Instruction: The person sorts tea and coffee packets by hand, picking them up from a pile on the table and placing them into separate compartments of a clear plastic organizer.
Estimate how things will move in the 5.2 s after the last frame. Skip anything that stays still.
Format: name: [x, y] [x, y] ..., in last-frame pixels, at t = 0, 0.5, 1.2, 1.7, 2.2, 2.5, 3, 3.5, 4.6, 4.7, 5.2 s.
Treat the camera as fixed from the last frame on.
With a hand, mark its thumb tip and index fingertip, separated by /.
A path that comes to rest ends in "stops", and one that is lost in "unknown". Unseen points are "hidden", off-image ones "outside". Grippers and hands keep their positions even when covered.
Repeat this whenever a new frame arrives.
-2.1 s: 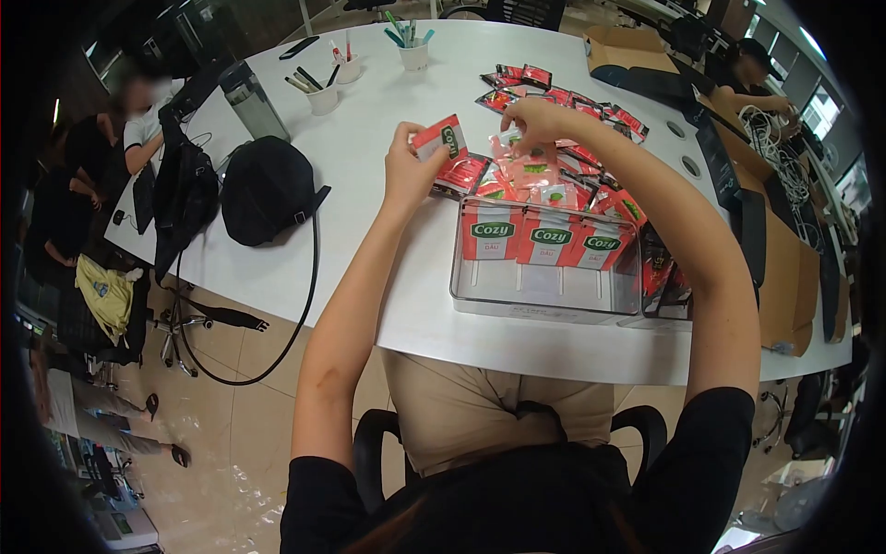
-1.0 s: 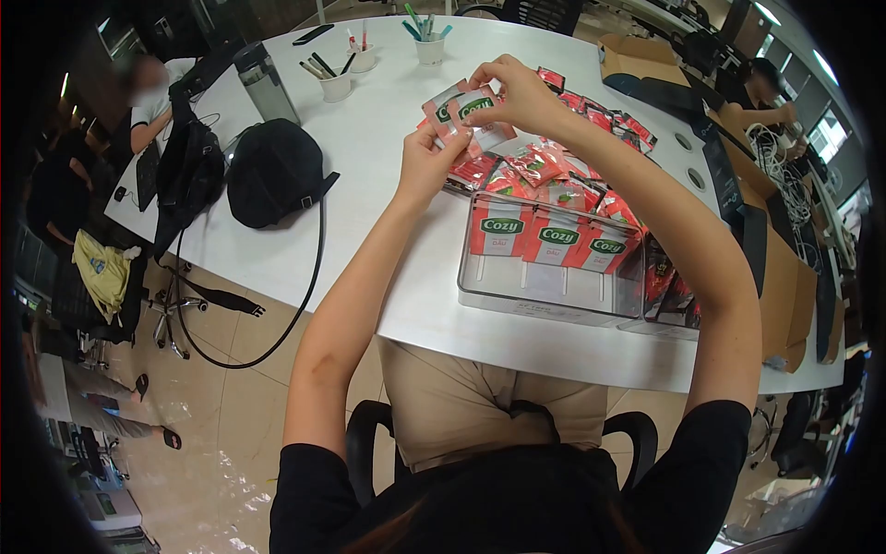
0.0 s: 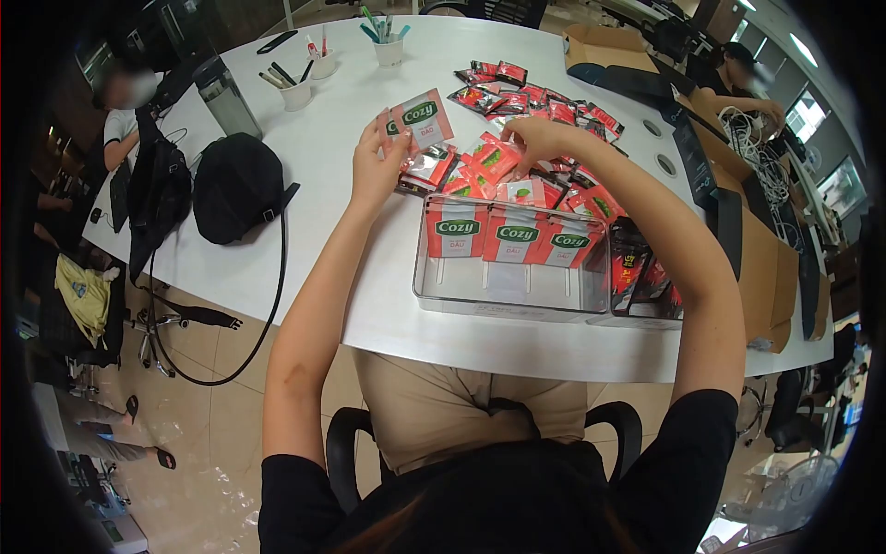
pink Cozy tea packet: [393, 127] [410, 128] [401, 128] [380, 124] [385, 124] [384, 124] [404, 131] [400, 120] hidden hidden [150, 325]
pink Cozy tea packet: [422, 120] [439, 117] [421, 115] [399, 102] [407, 103] [410, 102] [435, 116] [538, 180] [565, 246] stops
pink Cozy tea packet: hidden [476, 138] [461, 138] [465, 215] [448, 230] [449, 232] [454, 237] stops
left hand: [406, 132]/[408, 133] [424, 133]/[441, 133] [405, 131]/[431, 126] [385, 121]/[402, 116] [390, 122]/[406, 120] [395, 121]/[410, 121] [414, 129]/[426, 137] [409, 132]/[413, 137] [136, 499]/[116, 496] [137, 505]/[117, 501] [168, 322]/[137, 360]
right hand: [523, 178]/[508, 142] [475, 121]/[469, 101] [461, 138]/[457, 109] [474, 214]/[463, 184] [464, 239]/[436, 200] [457, 248]/[439, 197] [430, 113]/[436, 79] [538, 187]/[542, 167] [485, 354]/[473, 332] [476, 359]/[464, 338] [455, 366]/[441, 346]

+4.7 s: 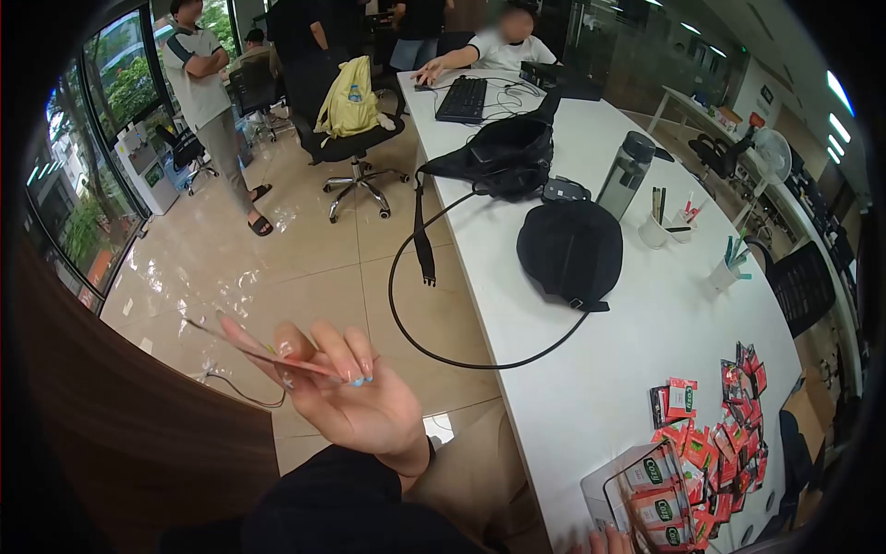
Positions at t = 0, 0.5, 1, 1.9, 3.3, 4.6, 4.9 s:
pink Cozy tea packet: [277, 359] [517, 358] [677, 375] [653, 368] [681, 395] stops
left hand: [278, 380]/[236, 312] [541, 361]/[441, 300] [663, 403]/[679, 379] [643, 393]/[660, 377] [632, 444]/[650, 425] [626, 449]/[648, 428] [623, 448]/[643, 431]
right hand: [574, 545]/[588, 531] [558, 534]/[570, 518] outside/[568, 541] outside [687, 551]/[702, 545] [643, 537]/[654, 521] [660, 542]/[671, 528]

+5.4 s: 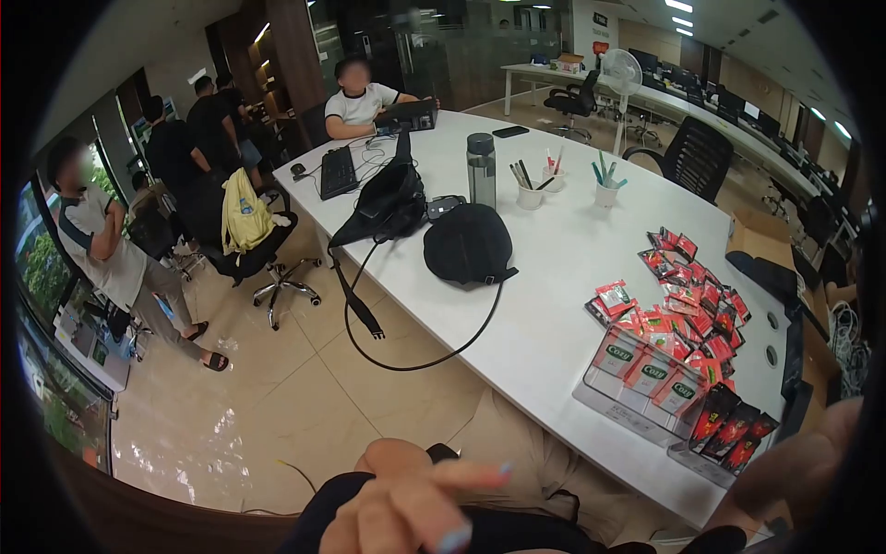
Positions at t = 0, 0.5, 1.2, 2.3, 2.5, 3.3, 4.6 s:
bunch of red and black coffee packets: [597, 312] [597, 312] [597, 312] [605, 295] [598, 281] [624, 274] [666, 390]
red and black coffee packet: hidden hidden hidden hidden hidden [715, 304] [702, 405]

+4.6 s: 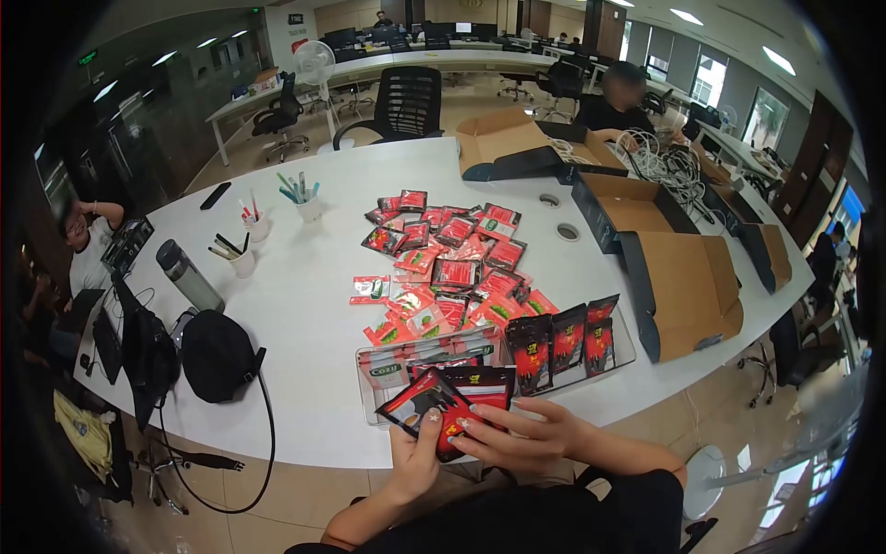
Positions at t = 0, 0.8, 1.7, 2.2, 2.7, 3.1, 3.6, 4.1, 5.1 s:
bunch of red and black coffee packets: [426, 407] [534, 431] [551, 412] stops
red and black coffee packet: [483, 389] [642, 349] [642, 316] [619, 291] [604, 296] [597, 297] stops
left hand: [431, 414]/[446, 396] [534, 448]/[544, 428] [544, 435]/[550, 417] stops
right hand: [486, 446]/[465, 435] [659, 344]/[659, 340] [665, 328]/[657, 322] [642, 318]/[632, 309] [600, 352]/[603, 345] [593, 384]/[580, 362] [587, 386]/[581, 367] [576, 387]/[564, 377] [560, 393]/[549, 369]

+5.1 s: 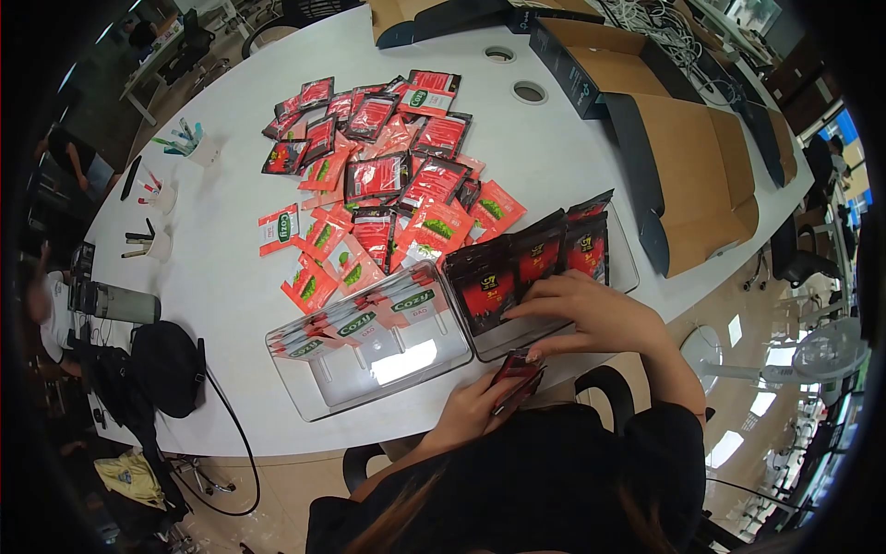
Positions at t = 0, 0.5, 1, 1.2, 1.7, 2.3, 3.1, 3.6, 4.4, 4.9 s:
red and black coffee packet: hidden [517, 370] [596, 272] [585, 277] [585, 274] [573, 269] stops
left hand: [516, 399]/[523, 372] [517, 400]/[516, 374] [525, 400]/[526, 378] [526, 399]/[527, 378] [523, 400]/[525, 381] [521, 405]/[514, 378] [519, 402]/[523, 391] [518, 408]/[521, 398] stops
right hand: [533, 364]/[516, 316] [530, 385]/[525, 372] [618, 251]/[615, 231] [594, 277]/[596, 261] [591, 277]/[589, 244] [562, 382]/[563, 350] [604, 292]/[598, 257] [560, 343]/[548, 324] [577, 325]/[552, 300] [565, 339]/[531, 305]

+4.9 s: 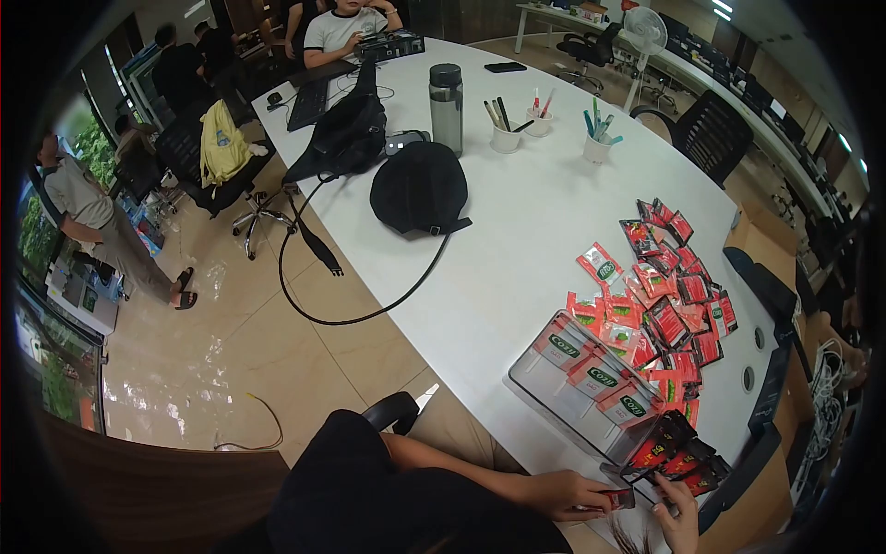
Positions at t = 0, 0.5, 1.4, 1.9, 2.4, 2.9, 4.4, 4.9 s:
bunch of red and black coffee packets: [619, 499] [613, 495] [689, 464] [693, 461] [657, 436] [554, 437] [562, 437] [577, 443]
left hand: [594, 518]/[602, 513] [585, 514]/[634, 475] outside [537, 404]/[541, 356] [544, 414]/[551, 371] [533, 427]/[542, 411] [527, 437]/[551, 416] [534, 437]/[553, 421]
right hand: [652, 508]/[660, 475] [633, 510]/[654, 490] [702, 487]/[707, 485] [702, 475]/[728, 467] [664, 456]/[680, 447] [548, 447]/[571, 438] [527, 434]/[547, 421] [545, 442]/[573, 436]

